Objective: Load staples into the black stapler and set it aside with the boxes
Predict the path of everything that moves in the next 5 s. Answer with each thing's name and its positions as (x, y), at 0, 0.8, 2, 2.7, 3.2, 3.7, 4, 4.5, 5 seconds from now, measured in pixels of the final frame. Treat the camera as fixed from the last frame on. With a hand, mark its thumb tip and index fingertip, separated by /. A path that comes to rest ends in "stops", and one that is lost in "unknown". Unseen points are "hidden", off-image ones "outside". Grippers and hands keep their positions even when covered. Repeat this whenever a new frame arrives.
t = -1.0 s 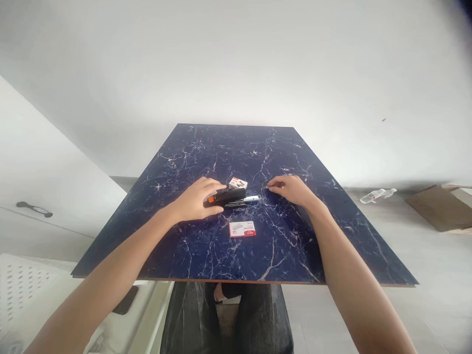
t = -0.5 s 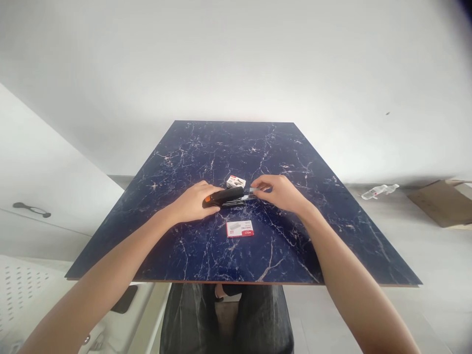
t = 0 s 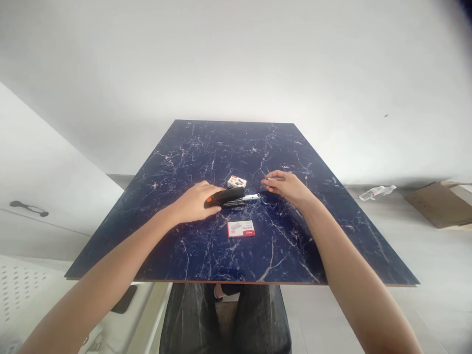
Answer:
silver strip of staples: (266, 180) (253, 183) (250, 195) (249, 196) (256, 181) (247, 196) (247, 194) (248, 196) hidden
right hand: (263, 182)/(268, 179) (255, 188)/(252, 183) (254, 197)/(252, 198) (251, 196)/(247, 196) (259, 182)/(256, 179) (252, 196)/(250, 196) (251, 195)/(250, 196) (255, 195)/(254, 198) (252, 209)/(245, 195)

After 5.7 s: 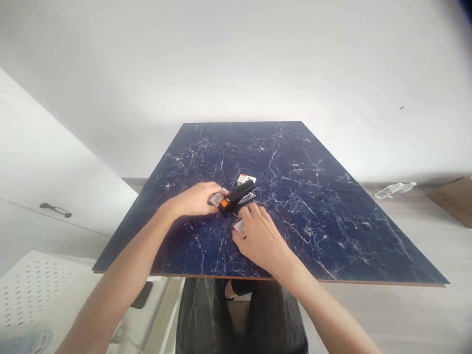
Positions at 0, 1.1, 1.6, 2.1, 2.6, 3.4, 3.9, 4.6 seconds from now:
red and white staple box: (216, 199) (231, 208) stops
small white box with dark pictures: (246, 179) (243, 180) (238, 167) (225, 189) stops
left hand: (218, 209)/(229, 197) (228, 224)/(238, 181) (228, 217)/(220, 166) (226, 197)/(229, 183) (229, 217)/(234, 180) (237, 228)/(237, 184) (230, 227)/(232, 182) (225, 226)/(231, 181)
right hand: (238, 229)/(240, 220) (253, 187)/(238, 176) (239, 175)/(241, 157) (244, 176)/(240, 177) (239, 178)/(238, 189) (237, 187)/(242, 193) (238, 182)/(241, 194) (239, 182)/(242, 193)

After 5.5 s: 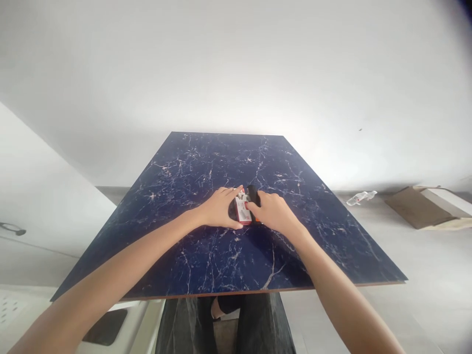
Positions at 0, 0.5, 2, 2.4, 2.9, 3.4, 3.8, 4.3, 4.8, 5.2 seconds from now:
black stapler with orange button: (254, 200) (316, 176) (323, 179) (323, 179) (323, 179) (318, 177) (270, 174) (163, 180) (166, 179) (178, 179)
red and white staple box: (243, 210) (308, 186) (312, 186) (312, 186) (312, 186) (309, 188) (259, 185) (153, 184) (148, 188) hidden
small white box with dark pictures: (240, 196) (308, 175) (302, 174) (302, 174) (302, 174) (302, 174) (254, 173) (156, 175) (157, 175) (162, 174)
left hand: (241, 227)/(242, 186) (314, 201)/(303, 165) (230, 202)/(231, 193) (230, 202)/(233, 194) (227, 205)/(234, 200) (205, 195)/(210, 192) (212, 191)/(214, 186) (158, 174)/(164, 177) (163, 189)/(165, 182) (173, 189)/(172, 188)
right hand: (253, 202)/(257, 205) (316, 179)/(315, 176) (231, 202)/(223, 189) (231, 202)/(222, 189) (228, 209)/(222, 192) (313, 181)/(320, 180) (266, 180)/(270, 179) (168, 173)/(175, 183) (182, 162)/(176, 169) (202, 171)/(193, 169)

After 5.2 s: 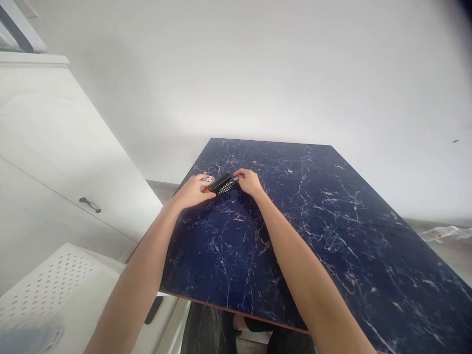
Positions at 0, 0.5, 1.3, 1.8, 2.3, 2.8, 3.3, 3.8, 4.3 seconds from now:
red and white staple box: hidden hidden hidden hidden (196, 177) (222, 184) (230, 174) stops
left hand: (216, 194)/(214, 192) (217, 193)/(215, 194) (217, 193)/(215, 193) (215, 195)/(215, 185) (198, 184)/(199, 176) (229, 188)/(228, 179) (215, 174)/(217, 163) (219, 179)/(219, 172) (217, 173)/(214, 169)
right hand: (241, 178)/(233, 175) (244, 184)/(233, 180) (242, 183)/(236, 180) (239, 188)/(232, 182) (251, 174)/(245, 178) (222, 185)/(223, 187) (232, 172)/(229, 177) (236, 171)/(234, 177) (242, 164)/(242, 164)

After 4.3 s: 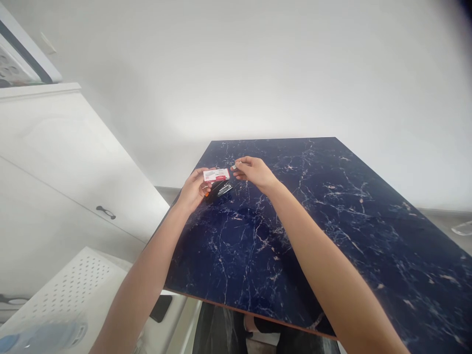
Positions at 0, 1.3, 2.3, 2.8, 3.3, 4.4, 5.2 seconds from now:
red and white staple box: (198, 198) (198, 198) (198, 198) (198, 198) (198, 198) (198, 198) (227, 203)
red and white staple box: (216, 175) (215, 173) (213, 172) (217, 172) (198, 168) (192, 186) hidden
left hand: (210, 174)/(208, 172) (209, 172)/(207, 170) (202, 170)/(205, 168) (216, 177)/(215, 169) (197, 170)/(195, 164) (197, 193)/(191, 191) (220, 193)/(218, 178)
right hand: (234, 164)/(235, 164) (228, 165)/(230, 167) (228, 166)/(227, 166) (229, 170)/(228, 167) (223, 174)/(222, 166) (236, 189)/(234, 188) (240, 176)/(238, 177)

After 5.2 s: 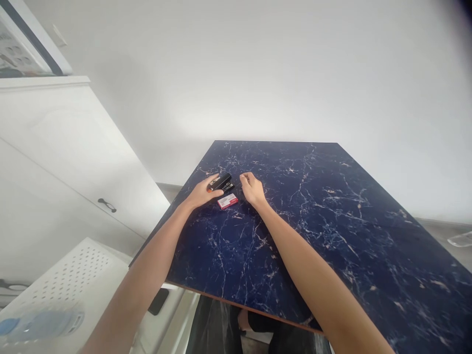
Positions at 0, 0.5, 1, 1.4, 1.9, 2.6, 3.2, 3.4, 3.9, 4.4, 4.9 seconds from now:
black stapler with orange button: (223, 185) (275, 211) (278, 210) (277, 224) stops
red and white staple box: (228, 202) (262, 229) (263, 228) (264, 228) (266, 228) (275, 210) (271, 211) (271, 210) (268, 208) (266, 207) (265, 204)
small white box with dark pictures: (215, 179) (243, 188) (274, 197) stops
left hand: (222, 191)/(220, 176) (266, 220)/(274, 207) (253, 215)/(255, 202) (259, 224)/(250, 215) (260, 237)/(264, 228) (264, 215)/(269, 198) (265, 213)/(266, 203) (264, 209)/(264, 201) (264, 211)/(262, 201) (264, 210)/(262, 200) (263, 206)/(261, 197)
right hand: (243, 176)/(240, 177) (285, 192)/(275, 201) (295, 218)/(291, 216) (284, 232)/(280, 229) (289, 241)/(281, 228) (286, 219)/(279, 206) (282, 222)/(277, 205) (285, 218)/(281, 202) (288, 215)/(286, 206) (288, 218)/(282, 215) (302, 204)/(296, 203)

